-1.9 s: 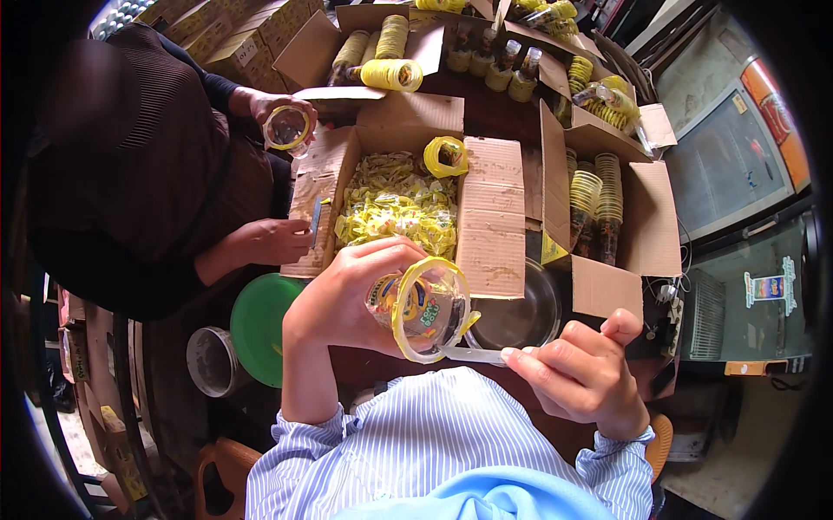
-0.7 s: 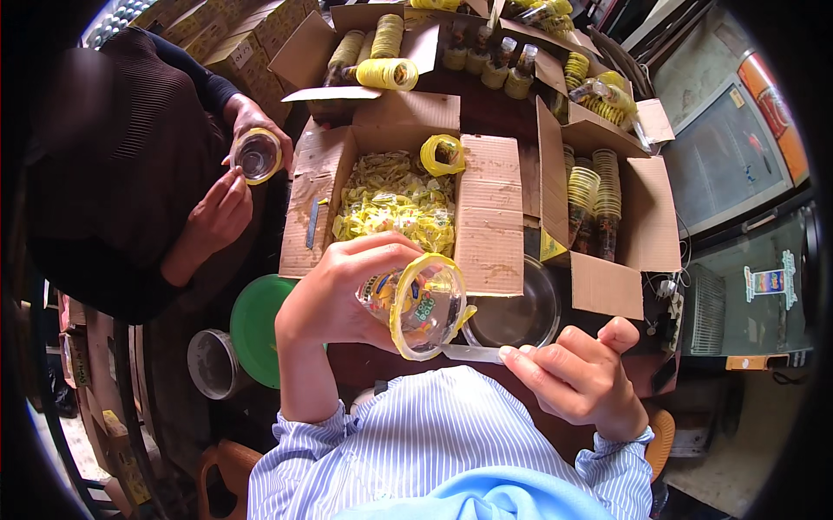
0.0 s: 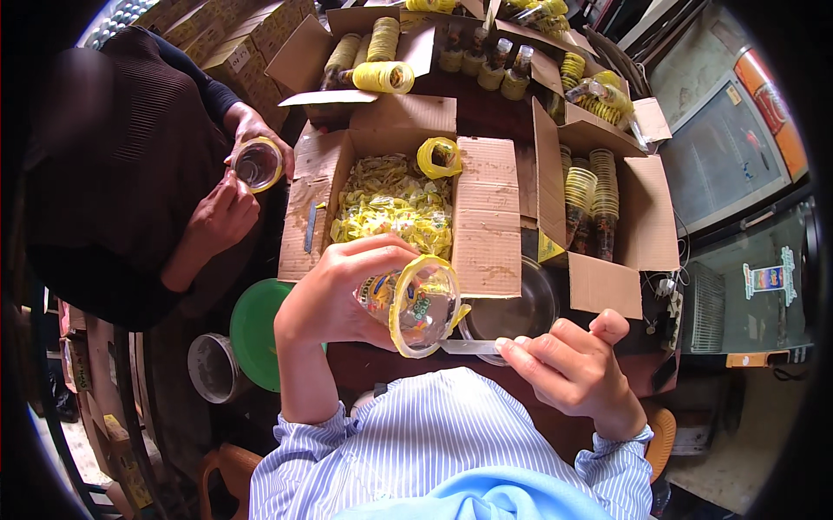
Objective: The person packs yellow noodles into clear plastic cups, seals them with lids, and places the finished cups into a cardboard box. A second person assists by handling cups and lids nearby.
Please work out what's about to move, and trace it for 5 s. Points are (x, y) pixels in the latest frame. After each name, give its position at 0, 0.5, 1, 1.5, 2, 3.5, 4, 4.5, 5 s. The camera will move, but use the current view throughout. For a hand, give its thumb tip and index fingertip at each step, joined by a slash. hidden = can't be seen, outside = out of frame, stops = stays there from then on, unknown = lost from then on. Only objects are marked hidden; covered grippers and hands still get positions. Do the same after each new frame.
clear plastic cup with yellow rim: (414, 304) (425, 306) (392, 291) (391, 280) (430, 256) (458, 236) (441, 242) (446, 245) (462, 254)
small flat metal knife blade: (472, 347) (465, 336) (516, 256) (485, 268) hidden hidden hidden hidden hidden
left hand: (406, 344)/(424, 269) (411, 344)/(427, 268) (398, 328)/(399, 255) (412, 310)/(391, 248) (445, 293)/(432, 256) (389, 258)/(387, 251) (441, 275)/(442, 263) (438, 270)/(433, 263) (366, 228)/(360, 233)
right hand: (523, 363)/(514, 348) (516, 349)/(507, 339) (532, 280)/(532, 267) (471, 288)/(486, 239) (440, 279)/(451, 235) (431, 260)/(466, 215) (428, 266)/(455, 220) (425, 265)/(458, 227) (430, 266)/(475, 230)

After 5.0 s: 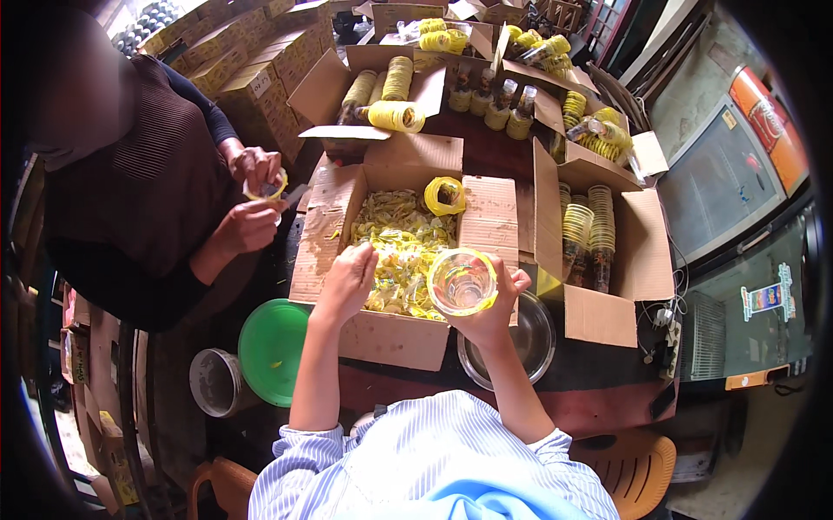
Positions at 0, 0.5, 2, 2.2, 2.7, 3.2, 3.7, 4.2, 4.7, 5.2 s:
clear plastic cup with yellow rim: (462, 282) (458, 285) (444, 285) (442, 285) (444, 282) (442, 295) (473, 315) (479, 330) (481, 315) (452, 308)
left hand: (376, 256)/(370, 261) (395, 264)/(392, 242) (445, 307)/(444, 302) (447, 308)/(446, 303) (447, 297)/(447, 294) (397, 253)/(398, 246) (403, 264)/(373, 221) (400, 274)/(370, 224) (394, 280)/(367, 231) (402, 285)/(373, 249)
right hand: (432, 292)/(474, 261) (431, 295)/(470, 266) (436, 297)/(462, 268) (435, 297)/(459, 267) (444, 299)/(459, 266) (427, 304)/(457, 272) (450, 326)/(482, 299) (456, 337)/(491, 312) (442, 336)/(474, 299) (427, 343)/(443, 294)

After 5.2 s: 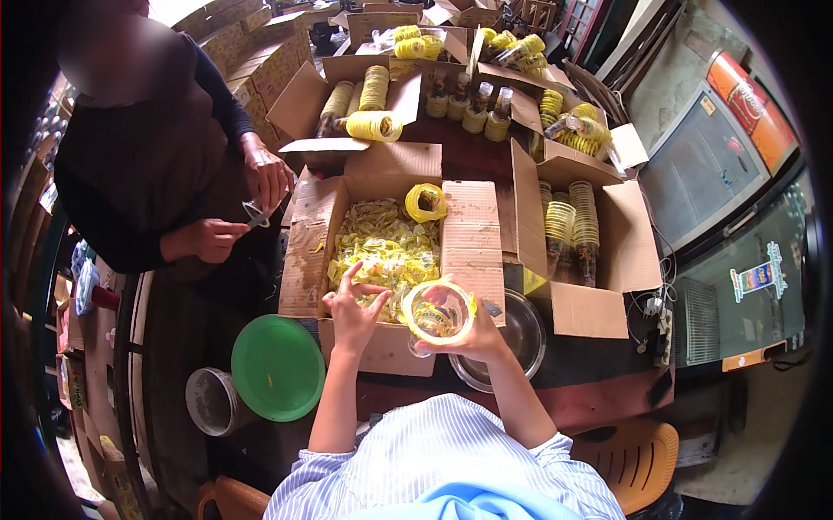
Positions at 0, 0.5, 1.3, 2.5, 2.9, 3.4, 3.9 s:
clear plastic cup with yellow rim: (437, 313) (432, 299) (416, 332) (354, 314) (366, 319) (385, 329) (379, 331)
small flat metal knife blade: (489, 307) (489, 307) (489, 307) (489, 307) (472, 300) (484, 307) (490, 309)
left hand: (387, 294)/(356, 261) (445, 344)/(410, 284) (440, 335)/(414, 303) (385, 319)/(344, 286) (399, 330)/(361, 299) (412, 354)/(390, 303) (383, 357)/(382, 302)
right hand: (415, 350)/(427, 301) (404, 334)/(426, 281) (434, 307)/(440, 310) (471, 283)/(480, 261) (487, 303)/(505, 290) (502, 311)/(510, 297) (502, 309)/(511, 294)

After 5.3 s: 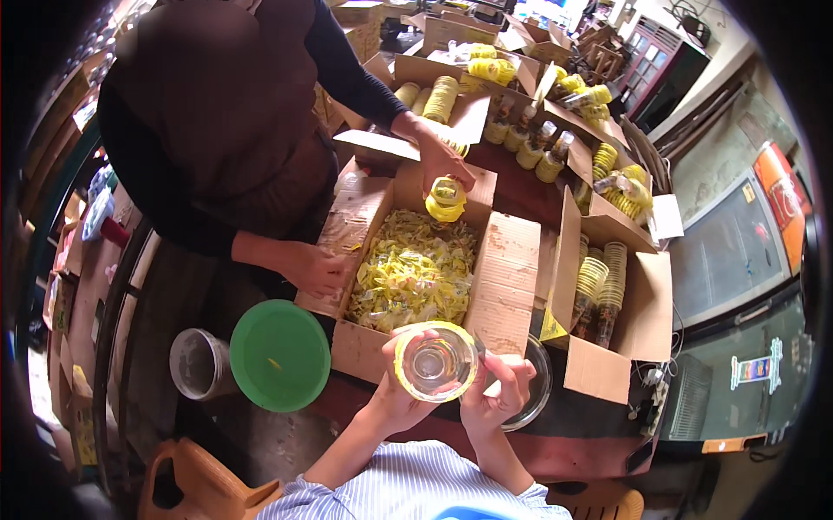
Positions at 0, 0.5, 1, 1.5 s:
clear plastic cup with yellow rim: (436, 361) (451, 369) (428, 344) (429, 340)
small flat metal knife blade: (480, 350) (488, 345) (473, 338) (463, 321)
left hand: (454, 387)/(420, 335) (463, 392)/(448, 341) (441, 377)/(437, 324) (446, 373)/(431, 316)
right hand: (475, 360)/(483, 359) (480, 349)/(491, 342) (468, 345)/(474, 344) (466, 333)/(469, 328)

